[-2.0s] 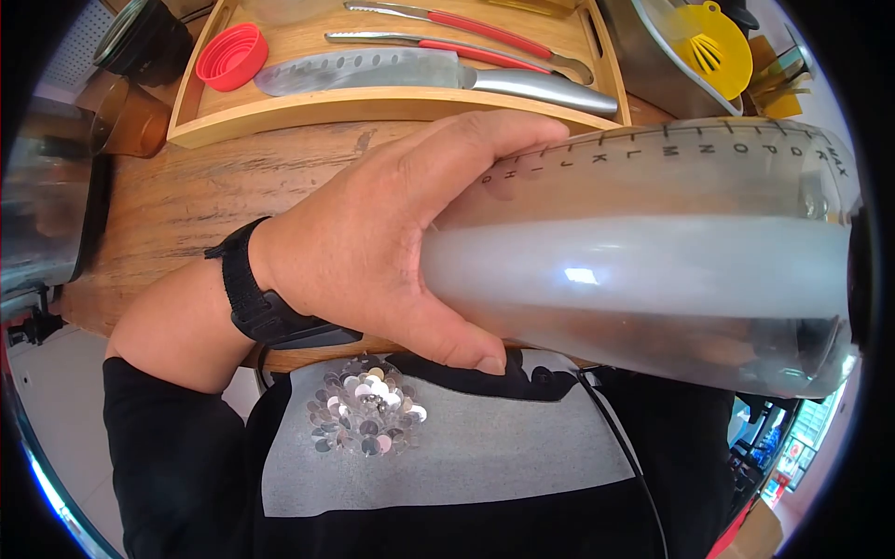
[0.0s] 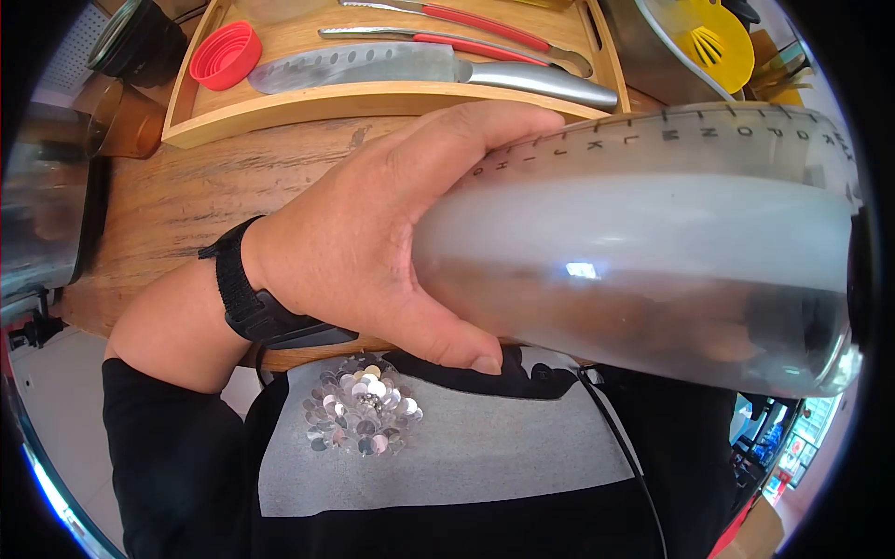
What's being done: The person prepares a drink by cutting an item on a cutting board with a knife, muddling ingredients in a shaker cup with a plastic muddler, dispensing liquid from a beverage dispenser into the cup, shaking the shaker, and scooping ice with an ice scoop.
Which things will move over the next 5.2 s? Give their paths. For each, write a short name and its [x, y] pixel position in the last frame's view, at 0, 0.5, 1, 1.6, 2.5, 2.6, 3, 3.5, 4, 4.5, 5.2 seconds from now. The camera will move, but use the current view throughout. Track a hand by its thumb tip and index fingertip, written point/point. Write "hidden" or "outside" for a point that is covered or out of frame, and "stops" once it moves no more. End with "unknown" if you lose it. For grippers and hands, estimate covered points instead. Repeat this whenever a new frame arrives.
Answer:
clear plastic shaker cup: [636, 249] [629, 259] [636, 256] [632, 238] [639, 239] [667, 250] [623, 223] [602, 202] [646, 219] [666, 241] [594, 169]
white plastic muddler: [713, 228] [709, 263] [713, 261] [715, 252] [719, 257] [739, 270] [797, 242] [835, 258] [748, 225] [728, 246] [846, 213]
left hand: [473, 366]/[538, 121] [473, 370]/[549, 124] [475, 371]/[545, 127] [471, 365]/[543, 118] [478, 371]/[540, 124] [470, 375]/[557, 131] [478, 364]/[526, 135] [504, 377]/[525, 118] [491, 356]/[521, 124] [472, 390]/[551, 129] [504, 355]/[516, 102]

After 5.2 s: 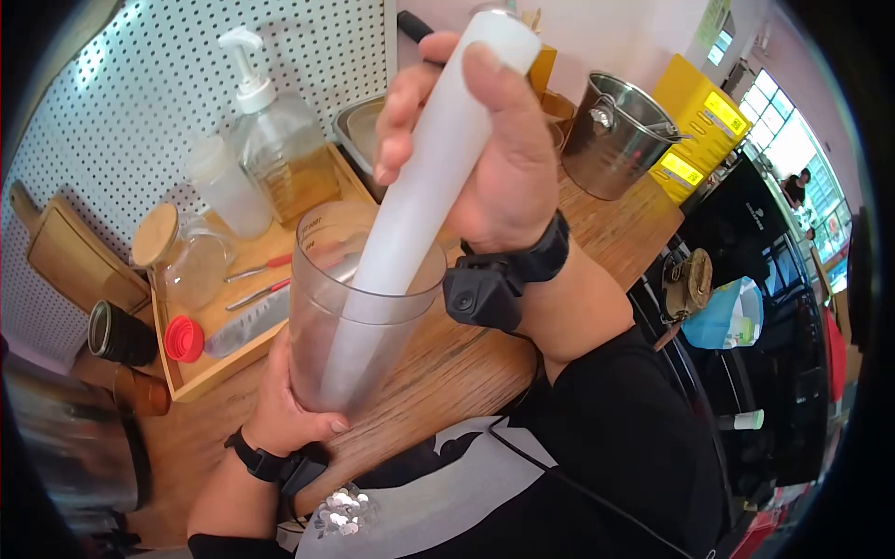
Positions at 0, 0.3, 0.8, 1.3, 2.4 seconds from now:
clear plastic shaker cup: [358, 314] [373, 317] [378, 302] [393, 315] [397, 335]
white plastic muddler: [420, 203] [432, 213] [411, 240] [458, 268] [497, 296]
left hand: [352, 429]/[316, 305] [359, 428]/[329, 307] [358, 417]/[327, 306] [368, 449]/[325, 312] [373, 443]/[322, 312]
right hand: [499, 48]/[426, 42] [500, 63]/[440, 64] [541, 59]/[435, 69] [470, 119]/[486, 124] [604, 76]/[569, 83]

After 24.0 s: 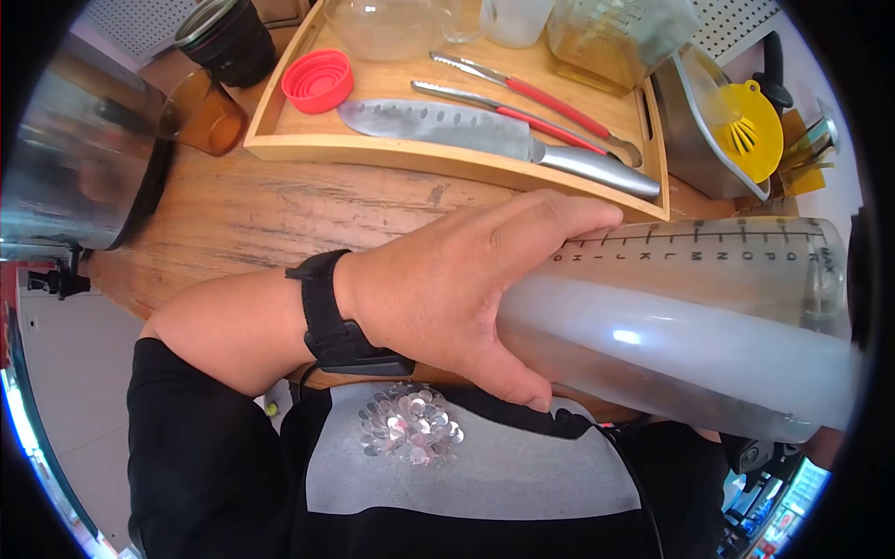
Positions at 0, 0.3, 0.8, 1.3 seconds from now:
white plastic muddler: [727, 355] [744, 342] [784, 326] [776, 340]

